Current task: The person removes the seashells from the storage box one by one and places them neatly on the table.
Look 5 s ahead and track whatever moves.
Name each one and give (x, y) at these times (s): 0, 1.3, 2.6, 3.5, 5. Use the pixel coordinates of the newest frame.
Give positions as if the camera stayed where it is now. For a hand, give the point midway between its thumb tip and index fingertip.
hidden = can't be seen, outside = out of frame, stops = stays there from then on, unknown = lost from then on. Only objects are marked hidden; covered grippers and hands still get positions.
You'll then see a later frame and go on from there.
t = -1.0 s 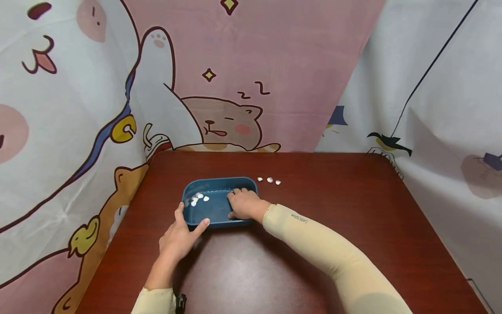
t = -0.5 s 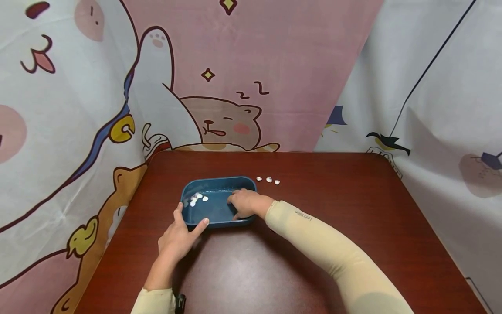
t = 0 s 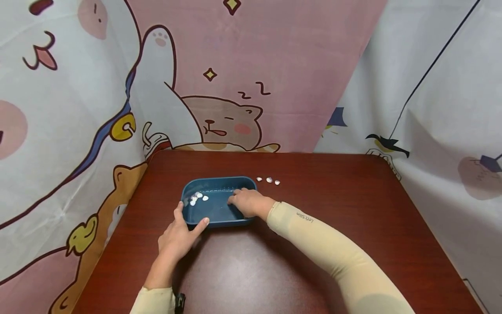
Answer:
small white seashell: (206, 198) (206, 198) (206, 198) (206, 198) (219, 207)
right hand: (239, 208) (235, 212) (234, 209) (227, 202) (223, 208)

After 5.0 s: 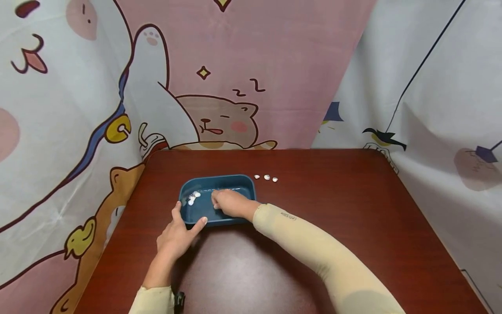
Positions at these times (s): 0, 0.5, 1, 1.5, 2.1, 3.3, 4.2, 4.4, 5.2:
small white seashell: (216, 206) (265, 176) (273, 179) (279, 182) (275, 184) stops
right hand: (220, 206) (267, 175) (292, 188) (285, 182) (282, 187) (226, 201) (241, 200) (244, 206) (227, 196)

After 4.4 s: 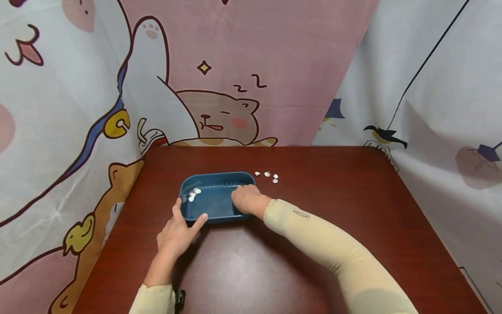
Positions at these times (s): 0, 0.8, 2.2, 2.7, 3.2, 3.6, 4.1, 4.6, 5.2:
small white seashell: (198, 191) (198, 191) hidden (208, 203) (217, 189) (227, 179) (267, 179) stops
pale lilac seashell: (192, 194) (192, 194) hidden (209, 209) stops
right hand: (244, 203) (228, 193) (197, 203) (210, 201) (219, 188) (231, 176) (270, 176) (268, 176) (218, 200)

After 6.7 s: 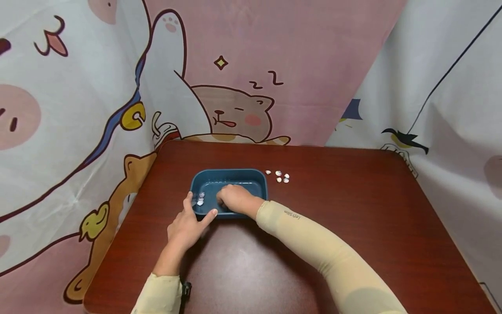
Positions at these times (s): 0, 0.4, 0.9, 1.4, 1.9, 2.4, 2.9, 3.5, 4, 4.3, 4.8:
right hand: (228, 206) (228, 203) (231, 200) (253, 165) (249, 166) (255, 166) (255, 169) (257, 166) (256, 168) (256, 170) (252, 170)

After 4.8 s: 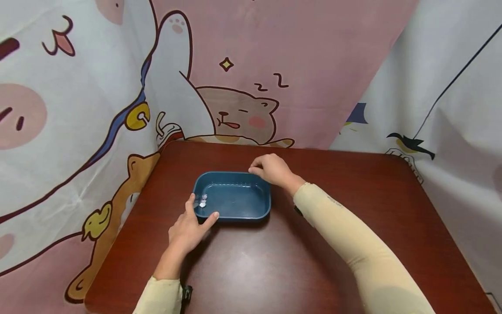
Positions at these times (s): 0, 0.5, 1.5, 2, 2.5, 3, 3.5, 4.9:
blue plastic storage box: (231, 196) (231, 196) (234, 200) (236, 203) (236, 204) (236, 204) (231, 209) (221, 214)
left hand: (209, 205) (210, 206) (211, 208) (213, 211) (211, 214) (211, 214) (206, 217) (197, 222)
right hand: (256, 172) (277, 218) (270, 221) (271, 226) (273, 227) (273, 228) (268, 236) (256, 235)

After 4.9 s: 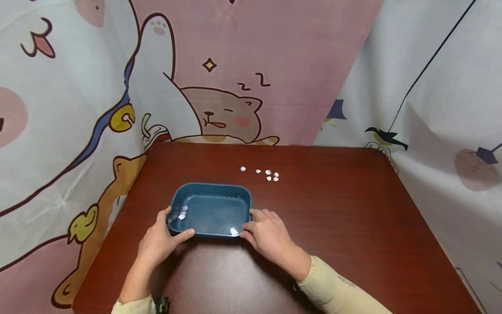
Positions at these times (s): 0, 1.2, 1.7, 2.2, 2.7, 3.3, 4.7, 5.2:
small white seashell: (182, 216) hidden hidden hidden (257, 177) stops
right hand: (243, 229) (189, 227) (226, 177) (261, 172) (262, 180) (256, 172) (190, 224) (192, 229)

